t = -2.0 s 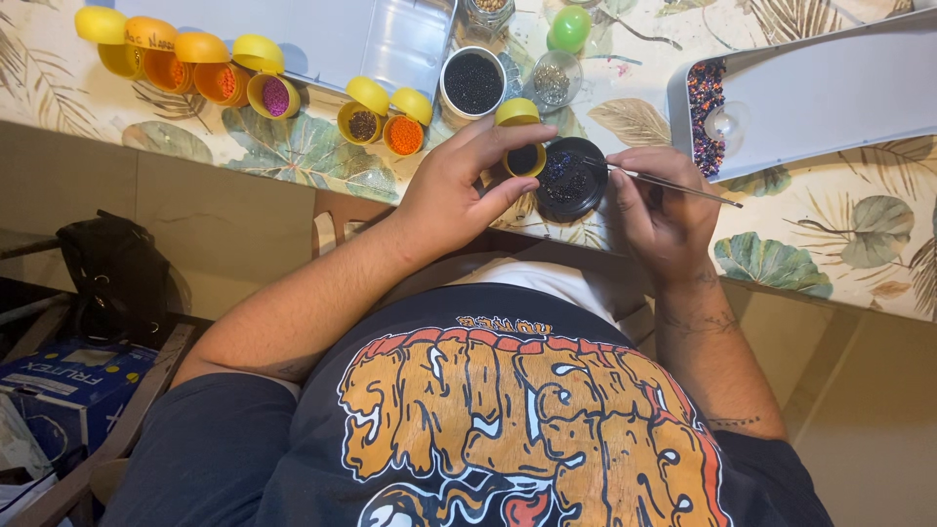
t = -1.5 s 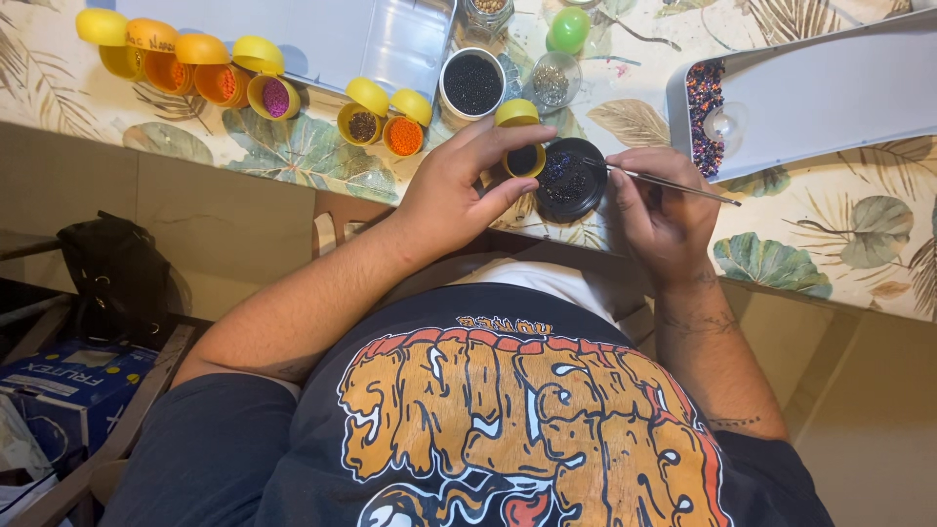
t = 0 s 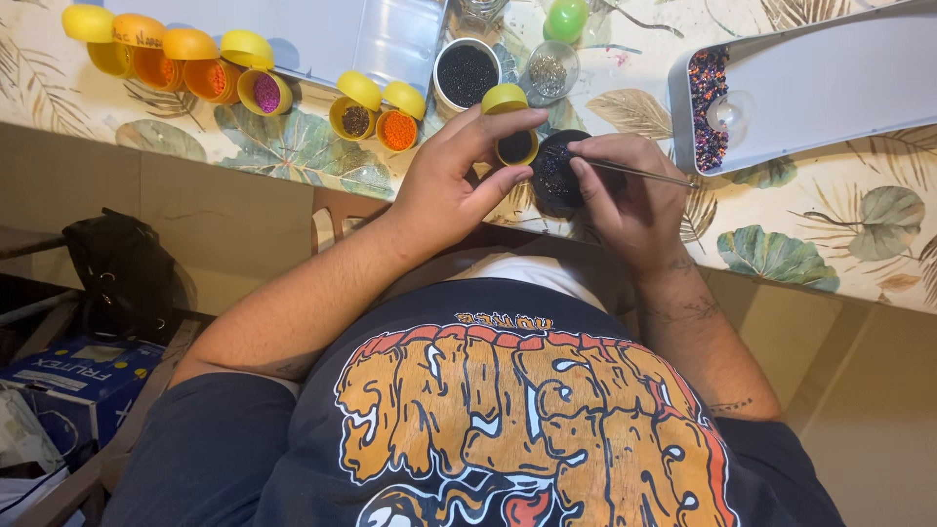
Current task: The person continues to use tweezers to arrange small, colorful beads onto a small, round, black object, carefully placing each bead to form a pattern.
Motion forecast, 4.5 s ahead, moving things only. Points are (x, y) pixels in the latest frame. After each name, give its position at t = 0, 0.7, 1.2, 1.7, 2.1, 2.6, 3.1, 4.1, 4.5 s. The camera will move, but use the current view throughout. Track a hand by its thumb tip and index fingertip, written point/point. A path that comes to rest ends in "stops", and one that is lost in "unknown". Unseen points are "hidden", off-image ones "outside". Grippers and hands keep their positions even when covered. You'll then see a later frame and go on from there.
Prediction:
metal tweezers: (630, 170) (665, 167) (624, 178) (652, 197) (610, 170) (607, 168) (610, 166) (621, 175) (613, 179)
right hand: (574, 156)/(582, 153) (600, 152)/(611, 149) (559, 168)/(575, 154) (633, 176)/(623, 162) (541, 215)/(594, 141) (544, 207)/(590, 145) (547, 199)/(595, 144) (547, 212)/(604, 156) (542, 217)/(591, 163)

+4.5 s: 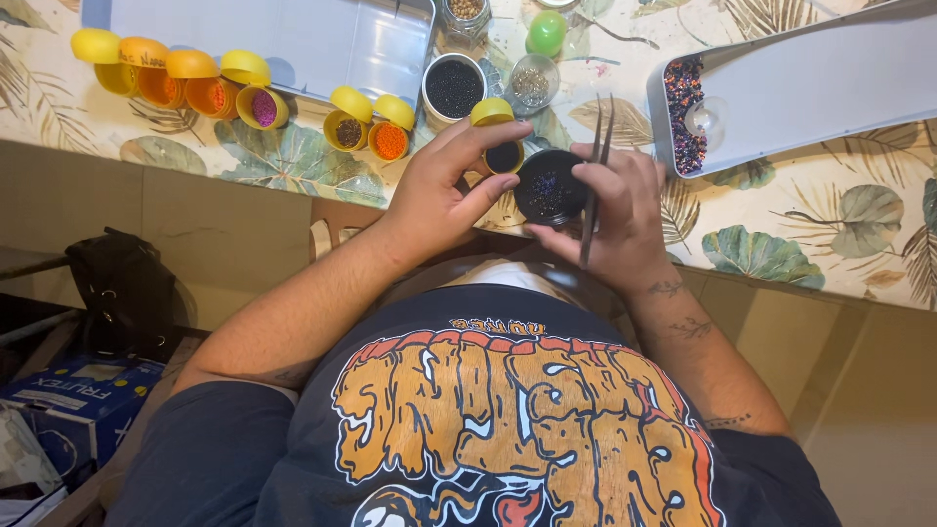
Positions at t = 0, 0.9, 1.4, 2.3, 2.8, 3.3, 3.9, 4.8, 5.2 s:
metal tweezers: (596, 183) (631, 171) (662, 159) (662, 169) (641, 172) (642, 168) (651, 167) (665, 179) (663, 176)
yellow flip-top capsule of dark beads: (501, 148) (502, 149) (504, 149) (499, 146) (500, 145) (501, 146) (505, 146) (507, 137) (508, 130)
right hand: (530, 222)/(573, 168) (589, 185)/(620, 145) (624, 162)/(624, 150) (619, 166)/(633, 154) (606, 165)/(617, 165) (604, 163)/(614, 163) (592, 158)/(613, 157) (619, 179)/(634, 158) (612, 178)/(623, 164)

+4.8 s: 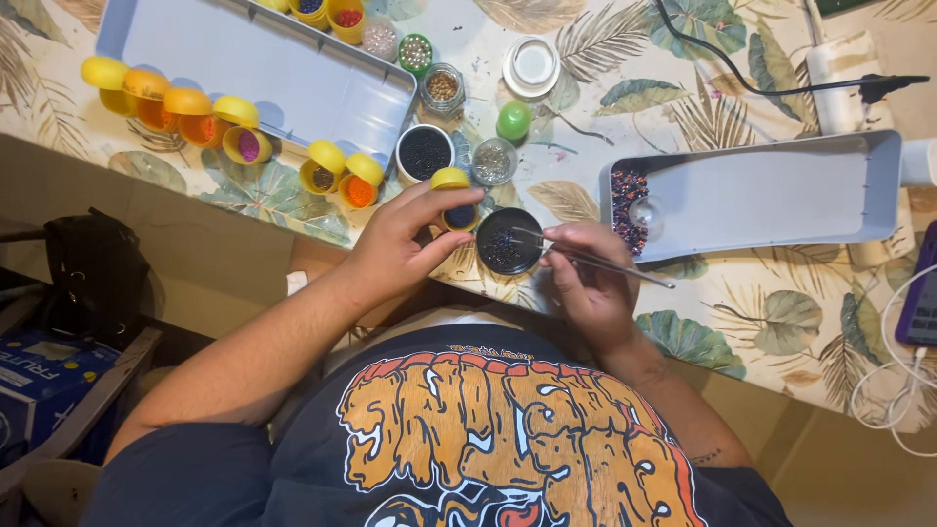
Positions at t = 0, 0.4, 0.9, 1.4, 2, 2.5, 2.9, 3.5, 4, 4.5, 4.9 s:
metal tweezers: (591, 259) (591, 256) (633, 254) (691, 245) (665, 213) (584, 256) (577, 268) (565, 254) stops
yellow flip-top capsule of dark beads: (458, 209) (462, 202) (497, 220) (549, 263) (528, 250) (462, 238) (446, 219) (450, 224) (446, 223) (443, 218) (440, 214)
left hand: (472, 231)/(481, 189) (477, 228)/(482, 187) (513, 244)/(516, 202) (558, 288)/(569, 251) (539, 274)/(544, 238) (474, 257)/(482, 223) (458, 240)/(471, 209) (465, 246)/(469, 213) (460, 244)/(465, 208) (458, 236)/(463, 199) (455, 234)/(458, 194)
right hand: (553, 254)/(566, 238) (549, 252)/(557, 242) (591, 243)/(600, 234) (648, 243)/(659, 235) (618, 220)/(634, 209) (543, 262)/(556, 249) (541, 256)/(547, 255) (531, 245)/(543, 240) (521, 255)/(536, 244) (529, 240)/(540, 241) (530, 237)/(538, 240)

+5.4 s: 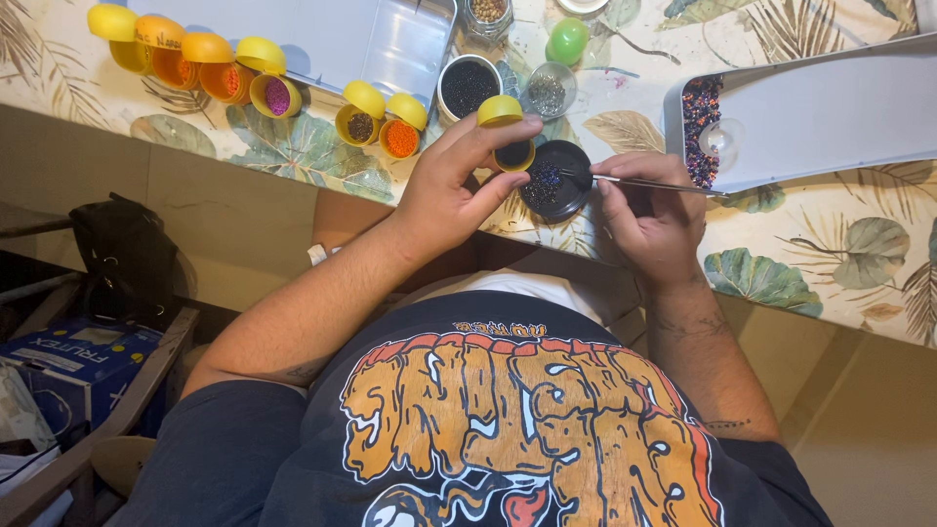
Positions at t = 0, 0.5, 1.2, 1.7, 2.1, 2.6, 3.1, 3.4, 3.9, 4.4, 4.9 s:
right hand: (600, 177)/(615, 177) (600, 178)/(613, 178) (606, 175)/(618, 179) (582, 172)/(605, 170) (589, 174)/(612, 166) (605, 182)/(621, 182) (603, 187)/(615, 189) (599, 187)/(614, 187) (612, 182)/(629, 182) (576, 178)/(596, 176) (607, 179)/(621, 177)

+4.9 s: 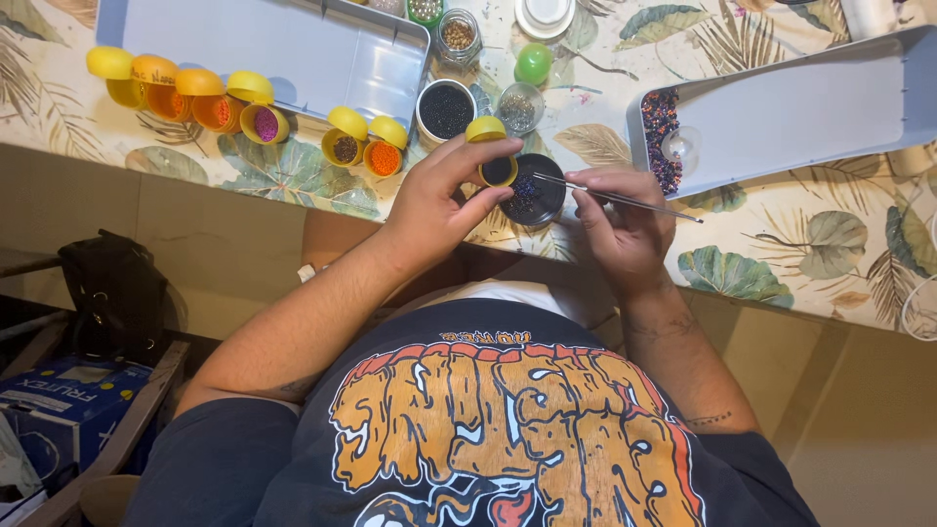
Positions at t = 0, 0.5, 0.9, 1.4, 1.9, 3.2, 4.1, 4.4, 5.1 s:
metal tweezers: (615, 198) (624, 196) (629, 196) (629, 198) (630, 199) (600, 199) (625, 192) (617, 177) (608, 198)
right hand: (578, 186)/(590, 184) (589, 189)/(599, 188) (591, 187)/(601, 188) (594, 188)/(604, 189) (594, 191)/(605, 192) (570, 194)/(580, 194) (582, 188)/(595, 187) (564, 172)/(583, 169) (555, 190)/(575, 185)

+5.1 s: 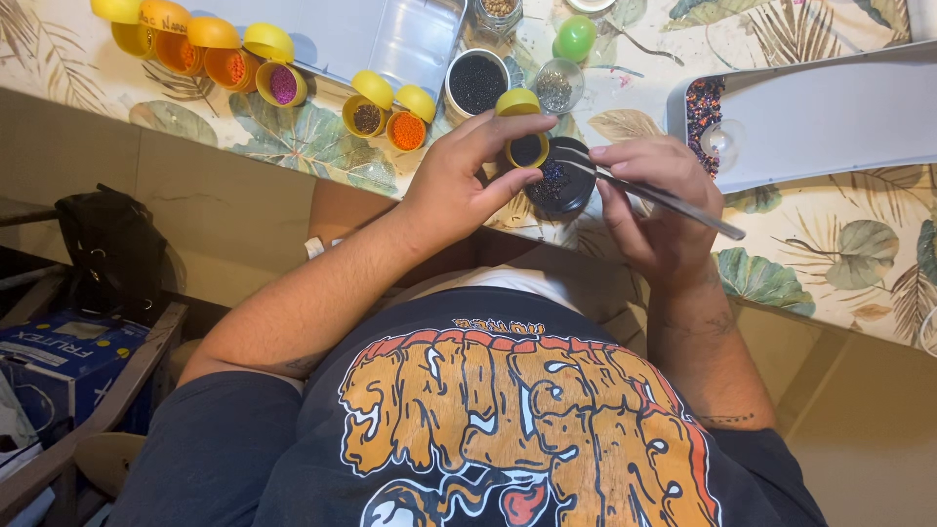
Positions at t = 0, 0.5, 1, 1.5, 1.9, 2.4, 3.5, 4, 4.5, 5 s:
metal tweezers: (649, 192) (637, 177) (636, 176) (631, 176) (630, 175) (645, 167) (656, 163) (644, 165) (636, 170) (623, 170)
yellow flip-top capsule of dark beads: (524, 141) (522, 137) (522, 138) (524, 139) (523, 140) (513, 136) (506, 136) stops
left hand: (542, 170)/(550, 118) (538, 167)/(547, 115) (537, 167)/(545, 115) (538, 167)/(546, 116) (538, 166)/(547, 114) (531, 165)/(535, 112) (524, 163)/(528, 112) stops
right hand: (591, 179)/(613, 175) (593, 167)/(604, 170) (594, 167)/(605, 167) (591, 168)/(603, 169) (591, 166)/(602, 167) (597, 162)/(611, 162) (599, 154)/(614, 156) (589, 154)/(600, 157) (590, 162)/(601, 164) (588, 163)/(598, 164)

